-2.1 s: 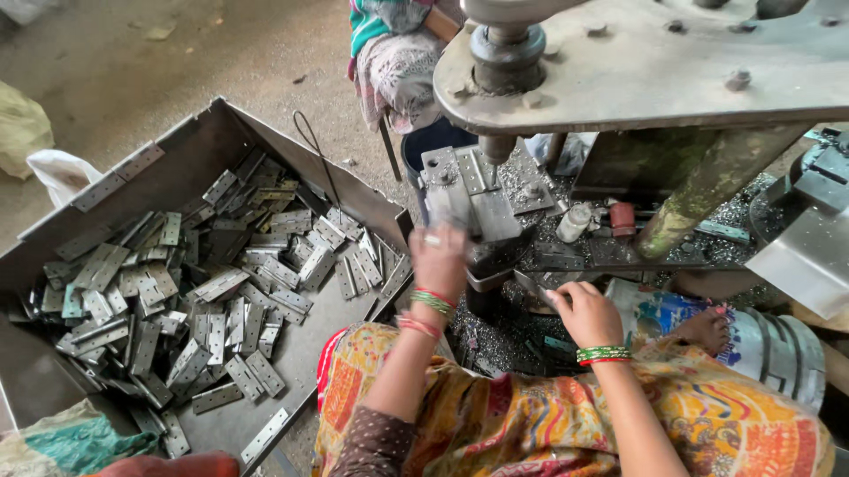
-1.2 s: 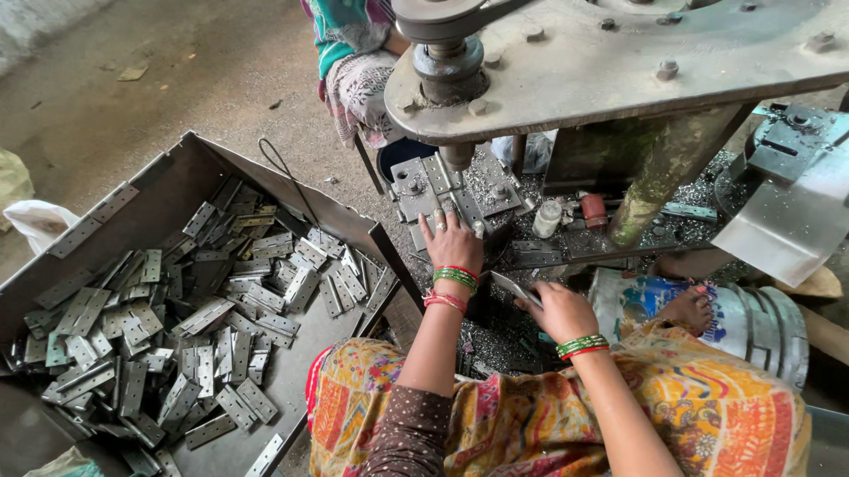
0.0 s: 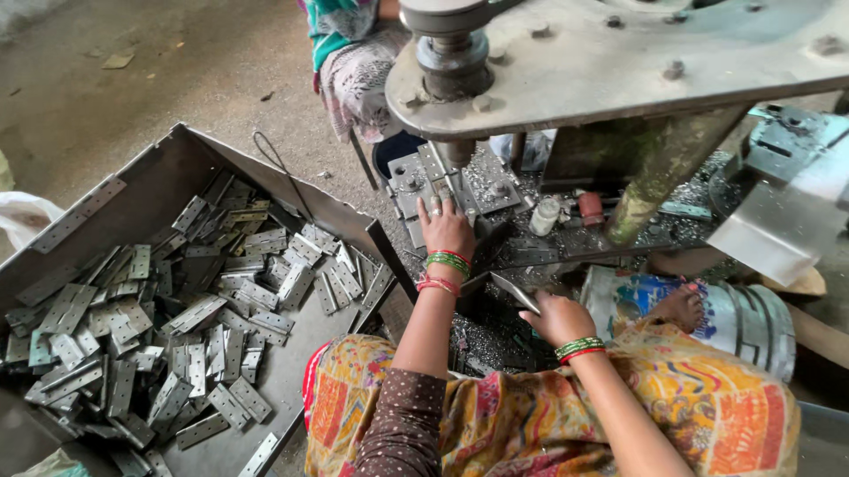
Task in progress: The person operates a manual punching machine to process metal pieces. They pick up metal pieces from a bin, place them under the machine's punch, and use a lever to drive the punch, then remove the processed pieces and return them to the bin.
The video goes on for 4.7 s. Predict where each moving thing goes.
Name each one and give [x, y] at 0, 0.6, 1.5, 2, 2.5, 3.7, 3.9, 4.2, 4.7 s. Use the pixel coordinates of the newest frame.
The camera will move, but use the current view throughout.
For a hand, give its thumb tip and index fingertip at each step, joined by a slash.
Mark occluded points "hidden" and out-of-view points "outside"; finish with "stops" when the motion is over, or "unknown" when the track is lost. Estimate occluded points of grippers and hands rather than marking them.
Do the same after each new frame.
steel hinge: [444, 195] [437, 192] [437, 176] [432, 176] [465, 221] [460, 213] [451, 207] [448, 199] [445, 189]
left hand: [462, 219]/[457, 209] [461, 222]/[455, 219] [451, 208]/[451, 210] [450, 211]/[448, 208] [479, 250]/[472, 243] [468, 237]/[460, 222] [459, 227]/[454, 213] [458, 231]/[452, 218] [455, 215]/[452, 206]
right hand: [521, 315]/[542, 310] [520, 318]/[537, 310] [521, 316]/[539, 309] [520, 323]/[539, 319] [525, 273]/[538, 273] [525, 278]/[536, 277] [520, 289]/[534, 284] [513, 316]/[534, 309] [517, 316]/[537, 309]

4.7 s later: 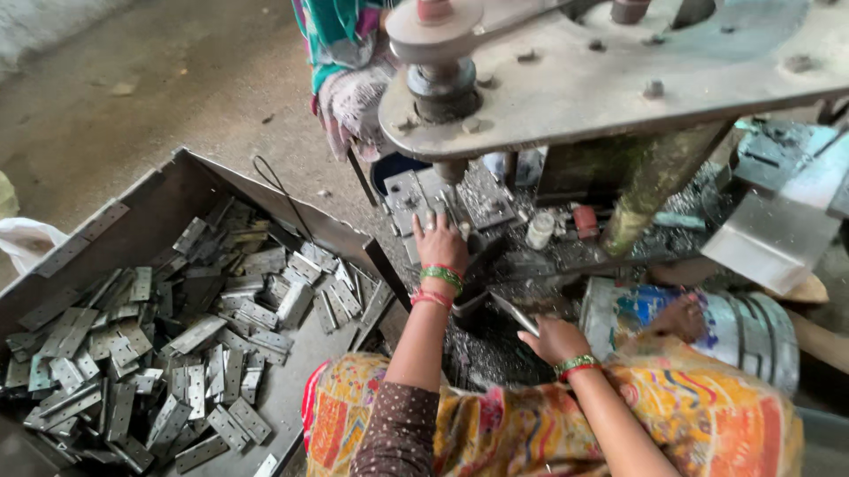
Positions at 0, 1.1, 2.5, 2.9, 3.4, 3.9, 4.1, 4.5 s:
steel hinge: [444, 209] [427, 196] hidden hidden hidden hidden hidden hidden
steel hinge: [332, 306] [332, 306] [323, 262] [373, 250] [419, 244] [455, 237] [453, 230] [444, 221]
left hand: [455, 234]/[452, 226] [447, 231]/[449, 232] [323, 280]/[306, 269] [364, 271]/[350, 257] [430, 265]/[412, 243] [472, 256]/[458, 239] [462, 248]/[456, 238] [456, 249]/[456, 251]
right hand: [518, 333]/[538, 326] [521, 335]/[541, 328] [529, 304]/[540, 303] [527, 307]/[536, 308] [524, 305]/[535, 305] [522, 308]/[534, 307] [521, 310]/[535, 309] [519, 340]/[537, 326]

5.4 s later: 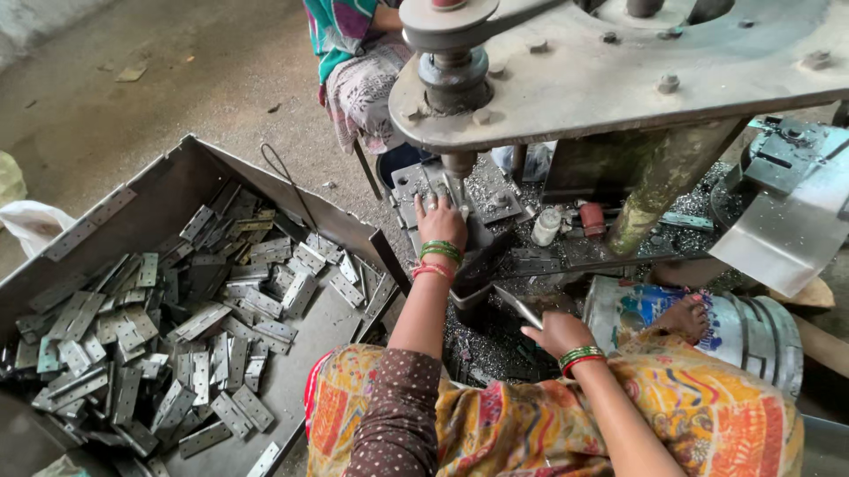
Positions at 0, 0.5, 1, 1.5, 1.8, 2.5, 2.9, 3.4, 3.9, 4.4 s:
steel hinge: [442, 192] [444, 192] [460, 214] [453, 225] [450, 221] [462, 227] [461, 220] [460, 216] [455, 209] [448, 202]
left hand: [454, 215]/[453, 212] [456, 219]/[457, 219] [475, 243]/[467, 237] [455, 236]/[446, 226] [452, 241]/[442, 212] [471, 253]/[457, 231] [480, 234]/[461, 220] [472, 244]/[463, 237] [466, 235]/[459, 223] [460, 233]/[457, 231]
right hand: [522, 324]/[543, 322] [524, 329]/[544, 324] [528, 289]/[542, 286] [533, 282]/[546, 280] [532, 282]/[546, 284] [526, 286]/[540, 287] [521, 302]/[540, 305] [522, 320]/[545, 317] [522, 320]/[542, 311] [524, 326]/[544, 320]

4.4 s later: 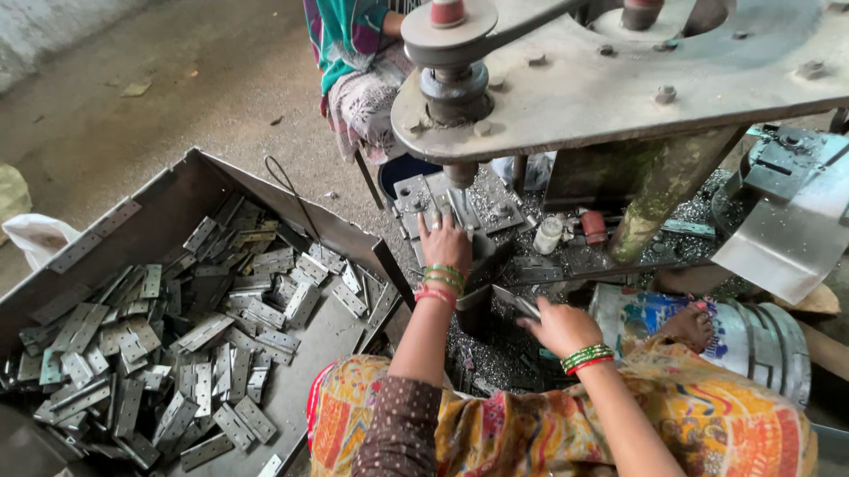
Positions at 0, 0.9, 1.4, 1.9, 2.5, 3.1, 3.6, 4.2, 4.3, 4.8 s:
steel hinge: [302, 303] [302, 303] [302, 303] [311, 280] [343, 259] [465, 234] [454, 216] [446, 210] stops
left hand: [458, 238]/[456, 237] [449, 226]/[446, 219] [316, 291]/[309, 286] [322, 281]/[320, 283] [346, 274]/[334, 253] [480, 259]/[467, 246] [469, 252]/[462, 250] [458, 240]/[456, 237] [458, 237]/[456, 236] [453, 234]/[453, 232]
right hand: [526, 329]/[547, 323] [528, 327]/[546, 318] [536, 298]/[548, 292] [539, 301]/[551, 296] [527, 309]/[540, 306] [529, 305]/[541, 301] [522, 336]/[543, 324] stops

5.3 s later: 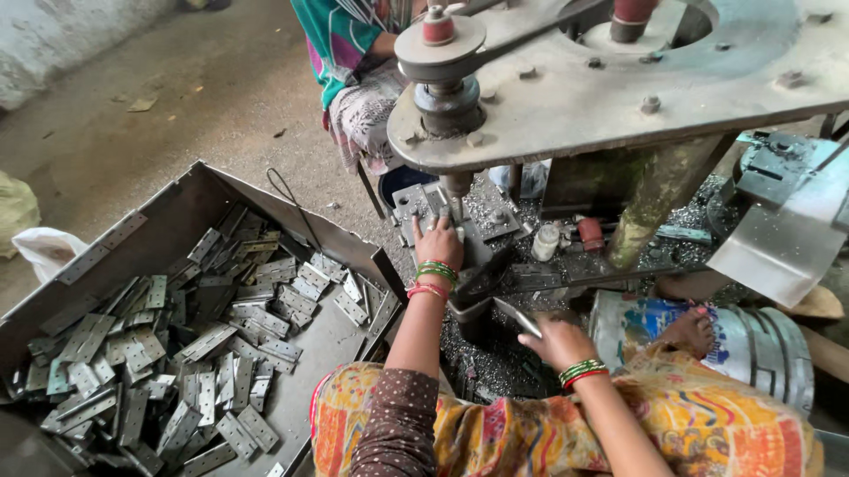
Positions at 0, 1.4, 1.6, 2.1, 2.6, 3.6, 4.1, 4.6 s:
steel hinge: [439, 207] [456, 247] [465, 242] [456, 230] [452, 219] [442, 202] hidden hidden
steel hinge: [352, 309] [352, 309] [352, 309] [352, 309] [352, 309] [352, 309] [352, 309] [352, 291]
left hand: [452, 233]/[453, 232] [452, 272]/[437, 250] [470, 274]/[463, 267] [465, 255]/[459, 253] [464, 242]/[459, 243] [464, 232]/[461, 235] [358, 264]/[344, 259] [363, 294]/[352, 292]
right hand: [523, 335]/[542, 323] [525, 309]/[540, 304] [527, 311]/[539, 302] [523, 341]/[542, 327] [522, 338]/[542, 338] [527, 340]/[550, 340] [532, 311]/[545, 302] [532, 311]/[545, 305]

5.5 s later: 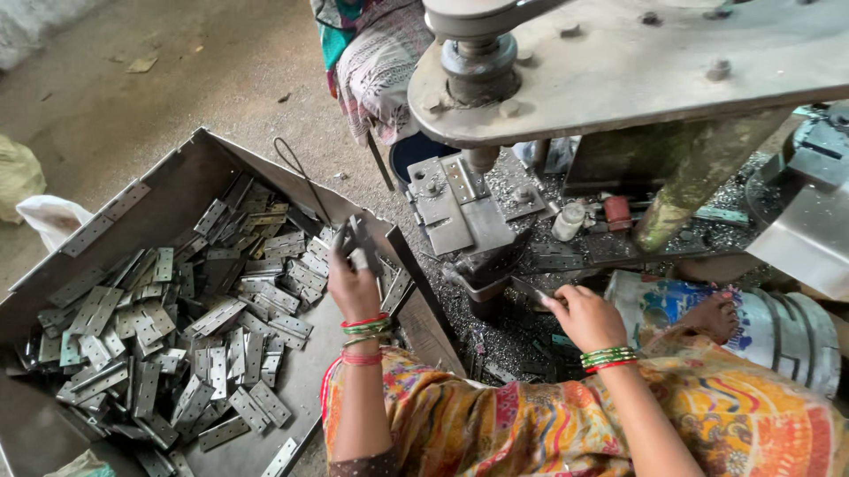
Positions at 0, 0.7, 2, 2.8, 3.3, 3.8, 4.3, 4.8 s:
bent metal lever handle: [531, 291] [534, 292] [536, 302] [537, 310] [538, 309] [532, 295] stops
steel hinge: [352, 241] [485, 230] [469, 202] [458, 191] [455, 178] [485, 224] [494, 241] [462, 219]
left hand: [359, 251]/[343, 234] [479, 269]/[471, 237] [479, 230]/[475, 223] [471, 218]/[468, 219] [471, 209]/[467, 212] [498, 256]/[486, 245] [489, 251]/[472, 241] [465, 243]/[450, 222]
right hand: [548, 301]/[561, 300] [547, 301]/[563, 299] [542, 326]/[560, 314] [539, 329]/[561, 329] [540, 325]/[562, 326] [549, 289]/[565, 285] stops

